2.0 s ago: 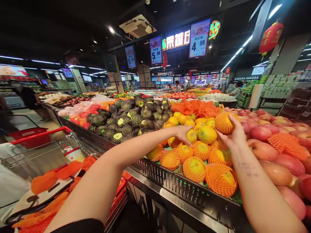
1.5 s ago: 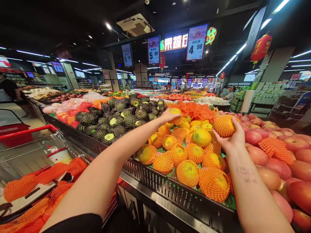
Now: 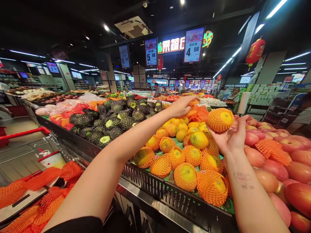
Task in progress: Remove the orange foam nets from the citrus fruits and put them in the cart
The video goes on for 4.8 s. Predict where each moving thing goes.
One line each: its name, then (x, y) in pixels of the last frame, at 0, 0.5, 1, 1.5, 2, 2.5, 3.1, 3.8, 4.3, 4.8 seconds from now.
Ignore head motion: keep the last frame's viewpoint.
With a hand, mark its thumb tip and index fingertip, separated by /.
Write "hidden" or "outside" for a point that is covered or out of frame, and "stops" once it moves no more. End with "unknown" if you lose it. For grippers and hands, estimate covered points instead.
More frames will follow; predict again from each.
orange in foam net: (220, 120) (199, 121) (180, 136) (179, 141) (178, 140) (178, 140) (178, 140) (178, 140) hidden hidden
greenish-yellow orange: (199, 140) (199, 140) (200, 135) (216, 127) (213, 128) (200, 135) (201, 140) stops
large yellow orange: hidden hidden hidden hidden hidden hidden (205, 118) (214, 124) (215, 124) (218, 123)
orange foam net: hidden hidden hidden hidden hidden hidden hidden hidden (183, 138) (197, 132)
left hand: (192, 109)/(201, 102) (198, 132)/(197, 111) (176, 145)/(182, 129) (177, 147)/(181, 136) (186, 126)/(179, 124) (190, 136)/(185, 131) (208, 115)/(199, 119) (183, 141)/(180, 133) (180, 149)/(182, 132) (196, 123)/(192, 116)
right hand: (244, 113)/(225, 111) (208, 124)/(208, 112) (193, 139)/(199, 128) (207, 125)/(219, 121) (203, 126)/(214, 121) (193, 138)/(197, 127) (194, 133)/(212, 113) (203, 127)/(217, 113) (205, 126)/(219, 113) (210, 123)/(215, 117)

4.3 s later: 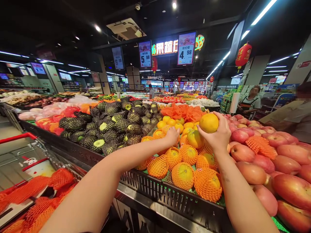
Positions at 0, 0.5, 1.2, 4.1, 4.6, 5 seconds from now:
large yellow orange: (209, 123) (212, 122) (210, 127) (196, 123) (198, 128) (201, 127)
orange foam net: (179, 138) (192, 132) (193, 122) (196, 123) (200, 128) (202, 129)
left hand: (176, 149)/(178, 133) (191, 123)/(187, 116) (185, 122)/(181, 116) (186, 115)/(188, 117) (192, 122)/(194, 116) (195, 122)/(192, 123)
right hand: (199, 125)/(212, 113) (204, 122)/(208, 116) (209, 123)/(209, 122) (206, 122)/(200, 118) (194, 128)/(198, 118) (199, 125)/(204, 119)

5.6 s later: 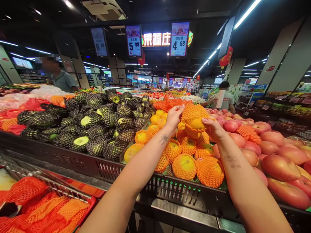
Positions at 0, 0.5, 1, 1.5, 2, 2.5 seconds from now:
large yellow orange: (195, 119) (198, 120) (202, 112) (205, 111) (168, 102) (177, 120)
orange foam net: (194, 115) (197, 123) (204, 111) (206, 110) (168, 102) (177, 120)
left hand: (187, 104)/(183, 108) (192, 113)/(188, 113) unknown
right hand: (199, 119)/(197, 118) (201, 119)/(200, 103) (202, 113)/(216, 100) (197, 118)/(218, 97) (188, 123)/(212, 98) (194, 117)/(212, 99)

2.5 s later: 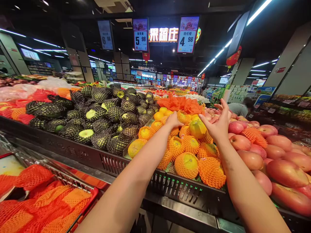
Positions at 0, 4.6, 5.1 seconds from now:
orange foam net: hidden (29, 221) (99, 135)
left hand: (184, 125)/(178, 114) outside (100, 136)/(99, 131)

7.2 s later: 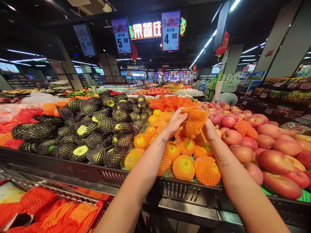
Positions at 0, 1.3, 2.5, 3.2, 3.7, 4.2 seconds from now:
greenish-yellow orange: (194, 123) (192, 132) (188, 124) (184, 129) (192, 120) (193, 118)
orange foam net: (194, 120) (192, 131) (188, 123) (183, 128) (191, 120) (193, 118)
left hand: (191, 114)/(189, 111) (189, 123)/(185, 126) (184, 110)/(183, 112) (182, 112)/(179, 109) (185, 112)/(186, 119) unknown

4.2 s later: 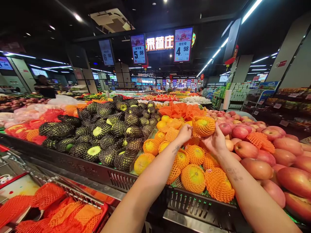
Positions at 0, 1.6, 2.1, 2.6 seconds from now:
greenish-yellow orange: (204, 126) (169, 115) stops
orange foam net: (203, 127) (169, 115) stops
right hand: (213, 121)/(205, 120) (190, 133)/(191, 128) (186, 133)/(179, 123) (189, 135)/(185, 129)

